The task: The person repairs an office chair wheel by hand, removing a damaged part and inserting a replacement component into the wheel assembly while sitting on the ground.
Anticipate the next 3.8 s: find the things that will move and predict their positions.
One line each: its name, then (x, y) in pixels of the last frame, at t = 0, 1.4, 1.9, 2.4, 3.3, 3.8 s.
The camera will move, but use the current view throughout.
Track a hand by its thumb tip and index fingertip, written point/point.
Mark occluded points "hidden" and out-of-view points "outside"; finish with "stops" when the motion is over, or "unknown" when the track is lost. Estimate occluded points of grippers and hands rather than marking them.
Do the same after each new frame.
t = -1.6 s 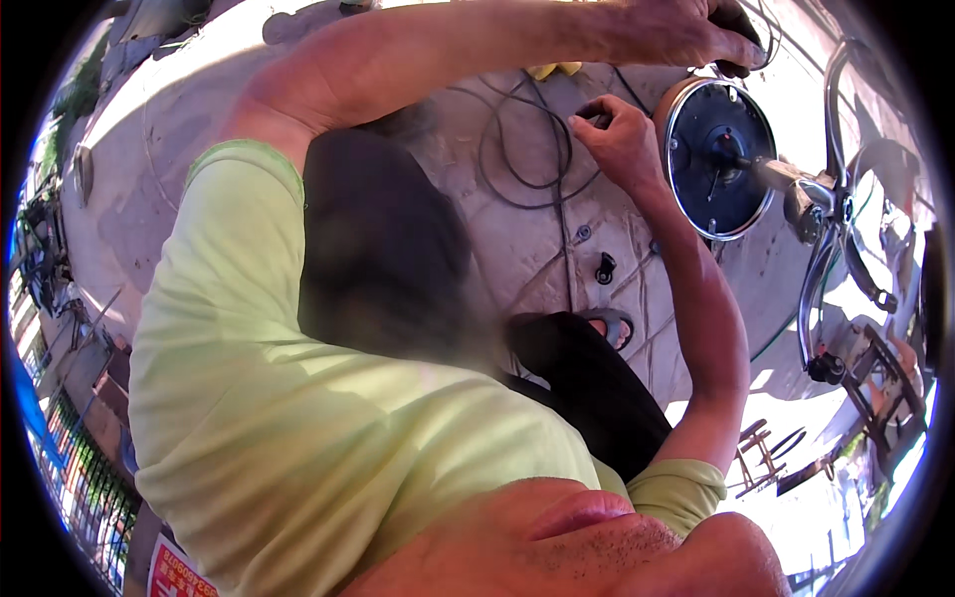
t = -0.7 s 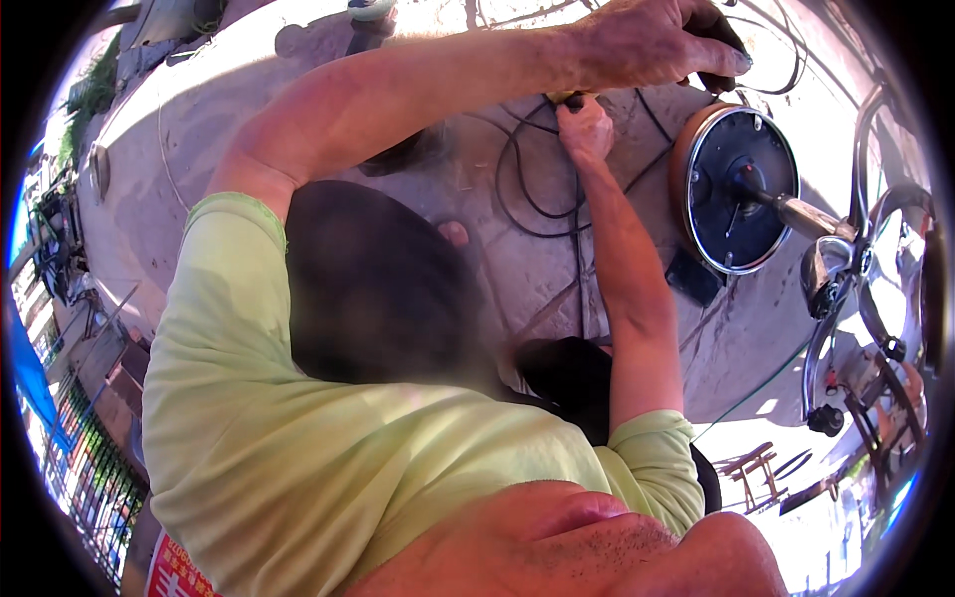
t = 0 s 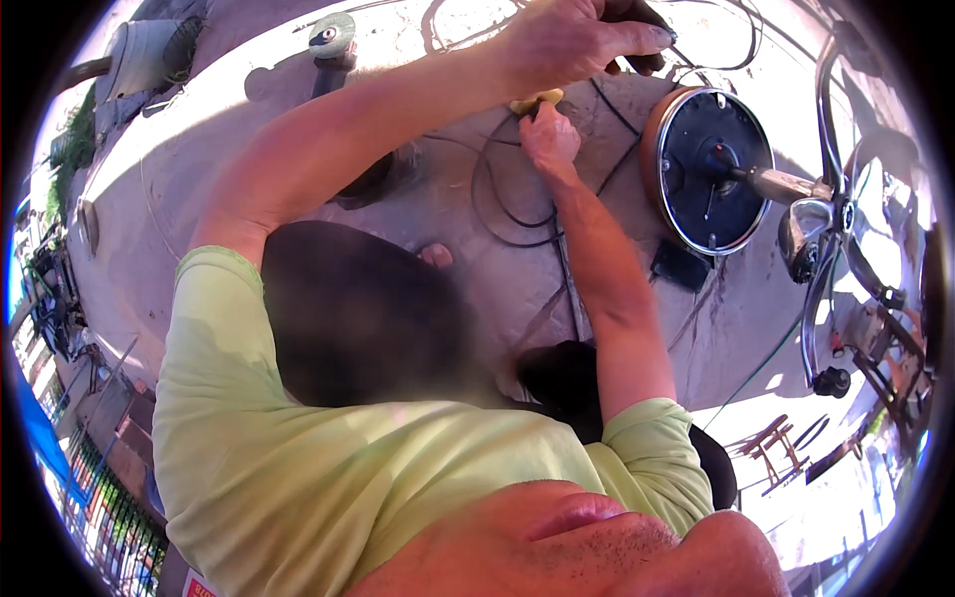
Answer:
left hand: (659, 33)/(661, 39) (687, 59)/(696, 65) (724, 97)/(733, 94) (753, 126)/(756, 121) (722, 112)/(727, 113) (716, 112)/(718, 112)
right hand: (528, 119)/(539, 116) (586, 99)/(580, 114) (602, 130)/(581, 134) (806, 297)/(820, 289) (797, 275)/(812, 255) (785, 271)/(807, 265)

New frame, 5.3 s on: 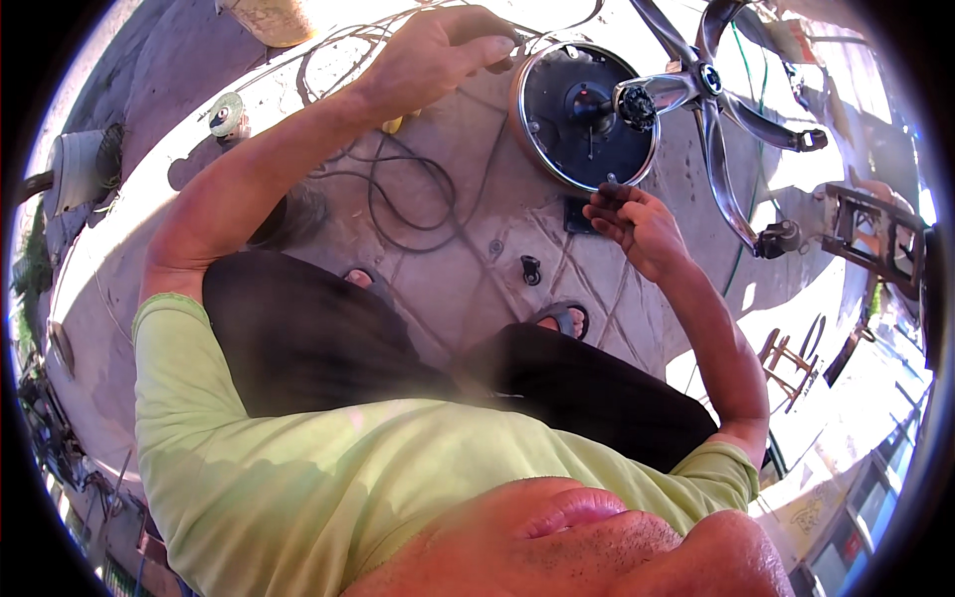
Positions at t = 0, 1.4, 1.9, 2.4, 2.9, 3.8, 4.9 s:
right hand: (618, 209)/(602, 188) (646, 123)/(643, 97) (643, 128)/(644, 99) (628, 138)/(643, 113) (635, 144)/(656, 114) (640, 151)/(658, 110) (610, 159)/(581, 172)

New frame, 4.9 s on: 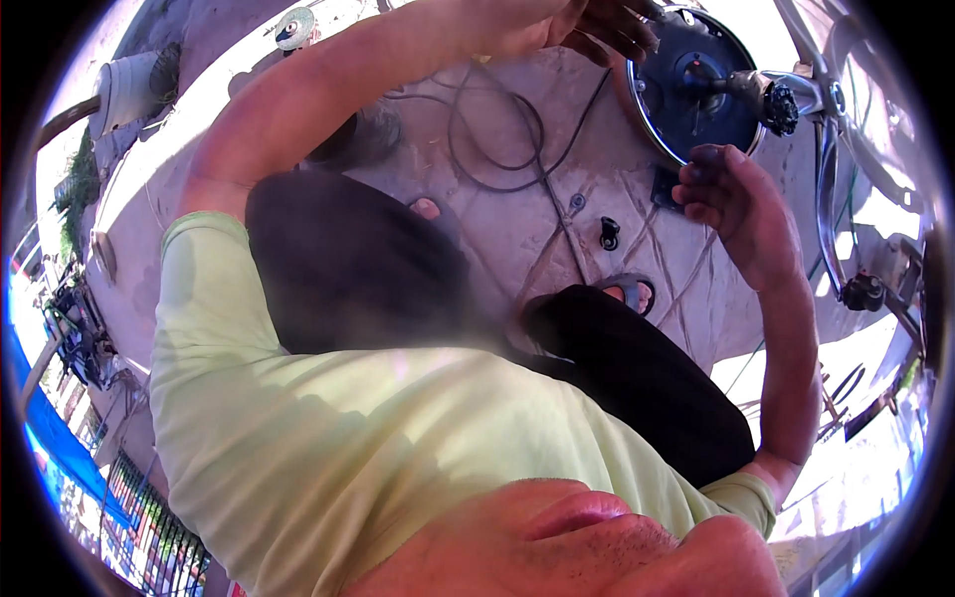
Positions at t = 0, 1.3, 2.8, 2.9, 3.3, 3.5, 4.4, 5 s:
black and grey caster wheel: (609, 233) (609, 233) (609, 233) (609, 233) (627, 196) (661, 181) hidden (898, 202)
left hand: outside/(673, 22) outside (568, 29)/(565, 33) (569, 32)/(566, 35) (580, 36)/(585, 26) (623, 87)/(636, 39) unknown
right hand: (732, 151)/(697, 154) (734, 248)/(728, 259) (611, 225)/(626, 208) (608, 229)/(624, 212) (632, 197)/(631, 174) (670, 189)/(656, 147) (752, 239)/(736, 168) (799, 193)/(796, 159)

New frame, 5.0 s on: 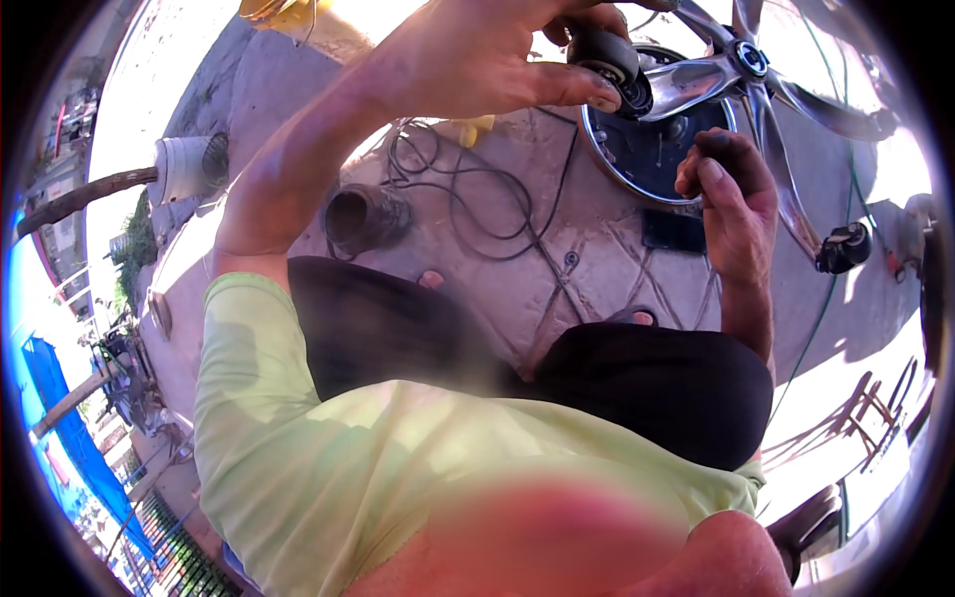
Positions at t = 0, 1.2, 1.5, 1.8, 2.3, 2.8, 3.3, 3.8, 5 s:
black and grey caster wheel: (610, 69) (641, 81) (640, 83) (635, 85) (648, 84) (619, 77) (618, 70) (615, 65) (627, 83)
left hand: (604, 96)/outside (605, 103)/(659, 10) (587, 105)/(622, 8) (577, 116)/(612, 13) (583, 81)/(630, 22) (567, 103)/(588, 4) (572, 114)/outside (574, 115)/(607, 2) (590, 120)/(629, 10)
right hand: (707, 165)/(699, 135) (637, 136)/(653, 85) (612, 132)/(632, 74) (611, 124)/(626, 76) (624, 130)/(620, 94) (619, 122)/(634, 82) (610, 120)/(631, 68) (609, 120)/(634, 70) (606, 207)/(604, 180)

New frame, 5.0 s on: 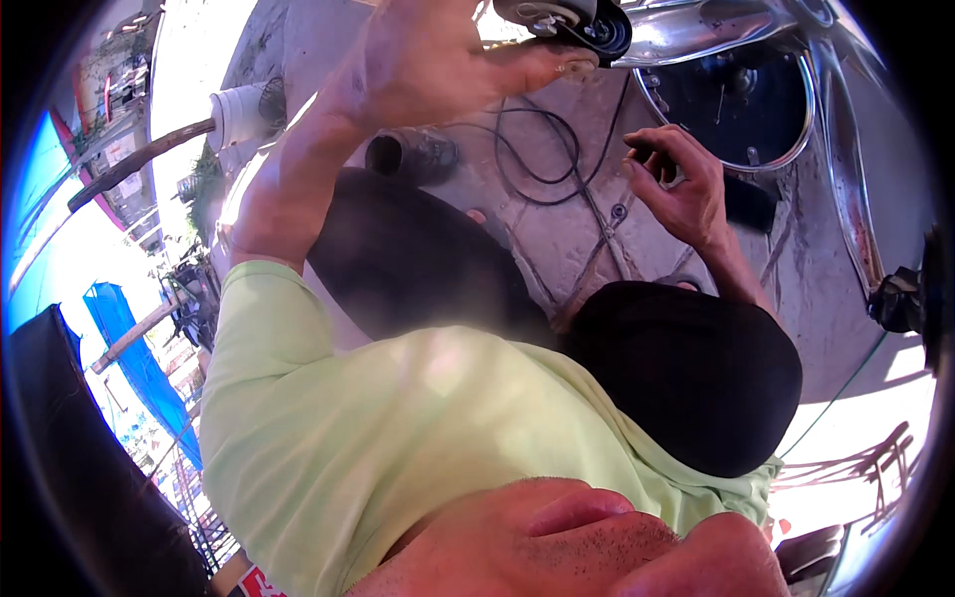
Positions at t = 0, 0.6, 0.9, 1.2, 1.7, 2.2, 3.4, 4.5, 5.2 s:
black and grey caster wheel: (567, 21) (571, 18) (573, 17) (574, 18) (583, 23) (587, 26) (571, 24) (584, 34) (595, 39)
small round metal washer: (618, 212) (614, 210) (616, 212) (612, 194) (695, 146) (718, 130) (701, 115) (701, 63) (637, 56)
left hand: (566, 69)/outside (584, 66)/outside (572, 79)/outside (570, 74)/outside (573, 78)/outside (594, 73)/outside (571, 70)/outside (575, 81)/outside (590, 85)/outside
right hand: (636, 165)/(633, 134) (620, 215)/(623, 199) (620, 217)/(624, 207) (613, 203)/(618, 195) (687, 168)/(688, 125) (711, 153)/(716, 107) (708, 132)/(695, 109) (710, 90)/(712, 60) (693, 85)/(655, 43)

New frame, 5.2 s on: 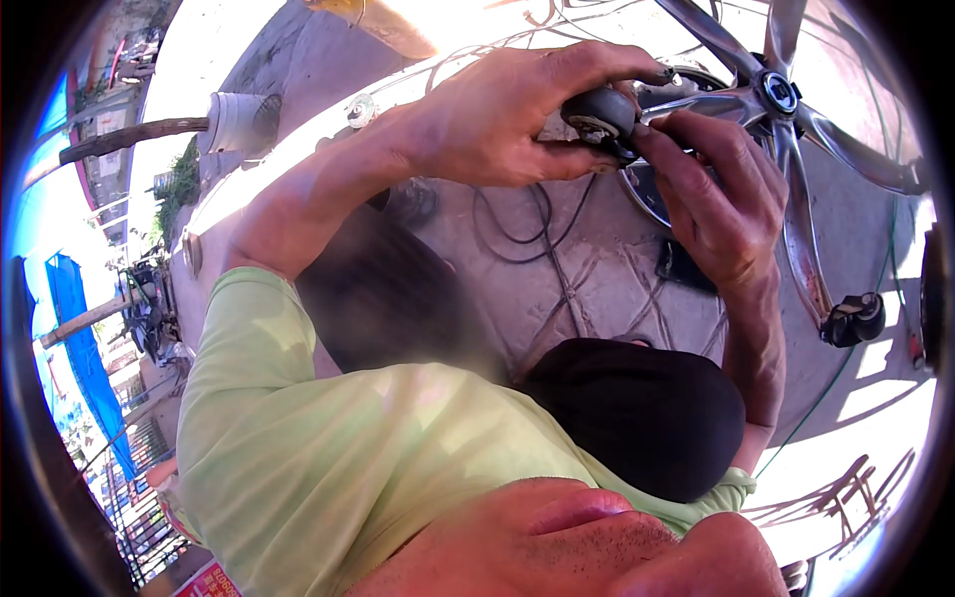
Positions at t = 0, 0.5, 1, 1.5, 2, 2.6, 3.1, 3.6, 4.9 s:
left hand: (590, 155)/(655, 66) (589, 154)/(655, 64) (590, 156)/(659, 65) (604, 162)/(661, 72) (601, 157)/(662, 69) (599, 163)/(660, 75) (597, 161)/(656, 71) (600, 167)/(653, 70) (600, 169)/(643, 46)
right hand: (668, 162)/(647, 129) (670, 153)/(654, 126) (670, 146)/(655, 126) (675, 161)/(651, 125) (660, 178)/(638, 136) (624, 175)/(641, 142) (617, 156)/(640, 142) (608, 170)/(657, 121) (602, 154)/(635, 115)

